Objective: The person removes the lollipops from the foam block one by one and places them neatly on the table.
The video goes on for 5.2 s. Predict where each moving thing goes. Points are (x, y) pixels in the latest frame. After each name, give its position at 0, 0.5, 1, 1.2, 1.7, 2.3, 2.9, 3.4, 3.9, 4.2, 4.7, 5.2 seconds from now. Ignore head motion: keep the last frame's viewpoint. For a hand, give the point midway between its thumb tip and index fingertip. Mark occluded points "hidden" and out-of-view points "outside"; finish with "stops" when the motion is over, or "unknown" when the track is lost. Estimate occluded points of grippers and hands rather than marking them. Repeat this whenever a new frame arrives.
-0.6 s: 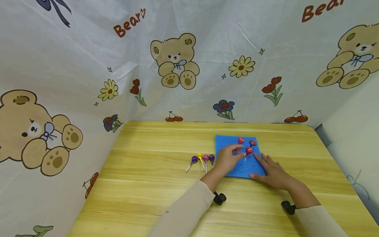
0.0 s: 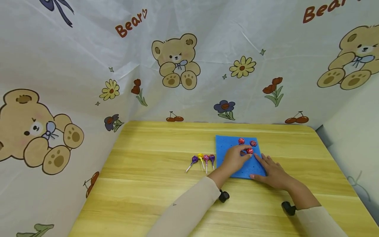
red lollipop: (250, 151) (249, 151) (248, 148) (246, 149) (237, 152) (217, 153) (192, 149) (188, 153) (187, 156) stops
left hand: (256, 151) (255, 150) (254, 147) (253, 148) (244, 151) (221, 153) (196, 148) (192, 153) (191, 157) stops

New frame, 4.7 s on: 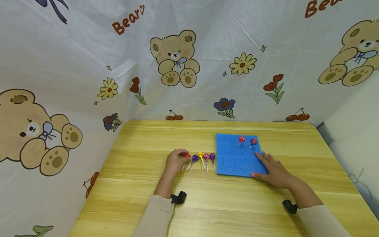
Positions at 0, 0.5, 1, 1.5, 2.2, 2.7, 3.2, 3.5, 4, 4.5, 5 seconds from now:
left hand: (192, 156) (192, 156) (190, 153) (192, 146) (206, 145) (222, 142) (236, 140) (244, 140) (249, 139) (248, 139) (249, 136)

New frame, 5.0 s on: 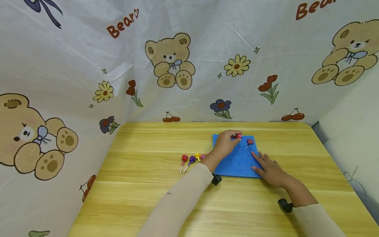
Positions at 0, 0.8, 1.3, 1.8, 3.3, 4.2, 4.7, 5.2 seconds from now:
pink and red lollipop: (239, 136) (224, 133) (203, 135) (187, 145) (177, 157) stops
left hand: (245, 136) (230, 132) (208, 135) (191, 144) (181, 157) (181, 157) (178, 154) (179, 148)

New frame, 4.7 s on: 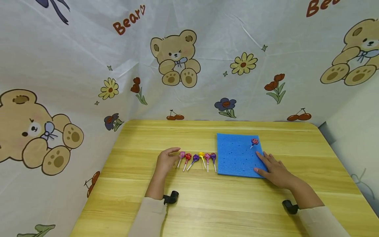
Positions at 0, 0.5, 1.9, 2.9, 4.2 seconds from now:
left hand: (182, 153) (183, 146) (232, 143) (255, 140) (258, 139)

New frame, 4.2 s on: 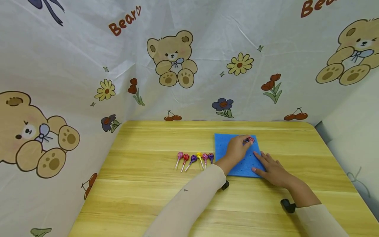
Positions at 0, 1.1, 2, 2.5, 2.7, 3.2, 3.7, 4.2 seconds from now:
purple and pink lollipop: (250, 140) (245, 138) (215, 149) (191, 146) (182, 144) (172, 146) (172, 153) (172, 155)
left hand: (255, 139) (250, 136) (219, 147) (194, 144) (184, 143) (174, 144) (176, 151) (177, 154)

